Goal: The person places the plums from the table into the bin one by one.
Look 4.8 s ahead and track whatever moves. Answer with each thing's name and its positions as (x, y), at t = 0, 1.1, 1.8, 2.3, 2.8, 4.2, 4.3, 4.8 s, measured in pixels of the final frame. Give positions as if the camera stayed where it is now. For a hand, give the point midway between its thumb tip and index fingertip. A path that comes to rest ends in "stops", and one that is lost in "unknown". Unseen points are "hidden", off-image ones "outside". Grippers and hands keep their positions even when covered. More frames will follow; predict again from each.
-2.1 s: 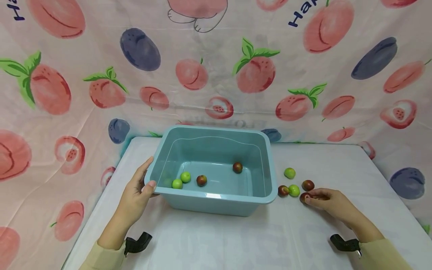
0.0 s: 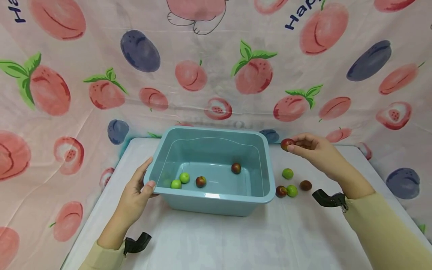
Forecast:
dark red plum: (287, 145) (237, 132) (216, 150) (217, 152) (211, 166) stops
right hand: (289, 146) (241, 133) (218, 150) (220, 153) (220, 147) (301, 161) (305, 163) (309, 174)

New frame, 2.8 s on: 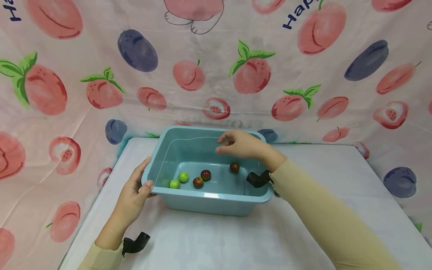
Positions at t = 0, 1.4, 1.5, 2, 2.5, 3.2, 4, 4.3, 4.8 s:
red and yellow plum: (304, 185) (304, 185) (304, 185) (304, 185) (304, 185) (304, 185) (310, 175) (306, 165) (299, 151)
right hand: (218, 147) (299, 160) (303, 162) (307, 173) (304, 179) (303, 182) (309, 173) (306, 163) (299, 150)

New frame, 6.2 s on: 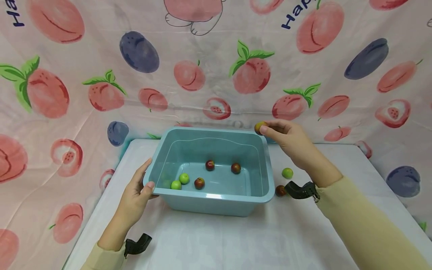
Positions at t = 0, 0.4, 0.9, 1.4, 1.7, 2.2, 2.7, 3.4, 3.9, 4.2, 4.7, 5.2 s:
red and yellow plum: (261, 128) (245, 129) (224, 136) (217, 144) (217, 152) (215, 155) (217, 176) stops
right hand: (261, 129) (246, 130) (225, 136) (217, 146) (218, 152) (217, 155) (221, 150) (257, 131) (280, 149) (288, 161) (294, 178) (291, 186)

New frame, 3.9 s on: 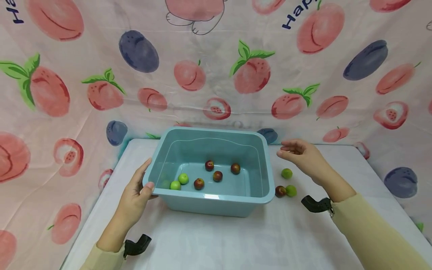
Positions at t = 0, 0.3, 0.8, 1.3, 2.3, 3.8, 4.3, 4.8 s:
green plum: (291, 191) (291, 191) (291, 191) (289, 192) (291, 190) (297, 169) (294, 158) (290, 150)
right hand: (280, 149) (288, 160) (293, 177) (291, 185) (290, 189) (296, 168) (293, 157) (289, 149)

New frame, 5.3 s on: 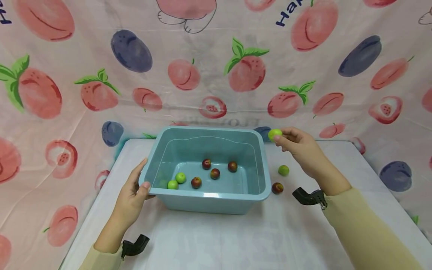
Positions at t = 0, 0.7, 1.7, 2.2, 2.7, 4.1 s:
green plum: (275, 135) (255, 127) (220, 142) (215, 153) (214, 158) (211, 181)
right hand: (275, 136) (255, 128) (220, 144) (216, 154) (215, 159) (247, 131)

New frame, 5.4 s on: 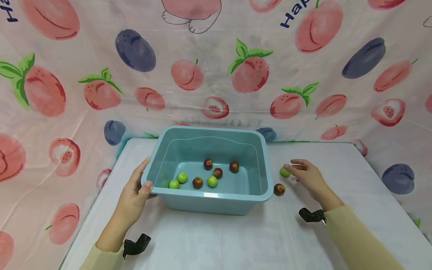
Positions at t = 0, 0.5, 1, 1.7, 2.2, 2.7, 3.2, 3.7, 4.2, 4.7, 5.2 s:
green plum: (285, 172) (285, 172) (284, 172) (284, 172) (285, 172) (291, 167) (292, 151) (285, 136) (273, 126) (251, 124) (230, 133)
right hand: (289, 163) (287, 168) (286, 171) (286, 171) (287, 171) (292, 167) (292, 152) (285, 137) (274, 127) (251, 125) (231, 135)

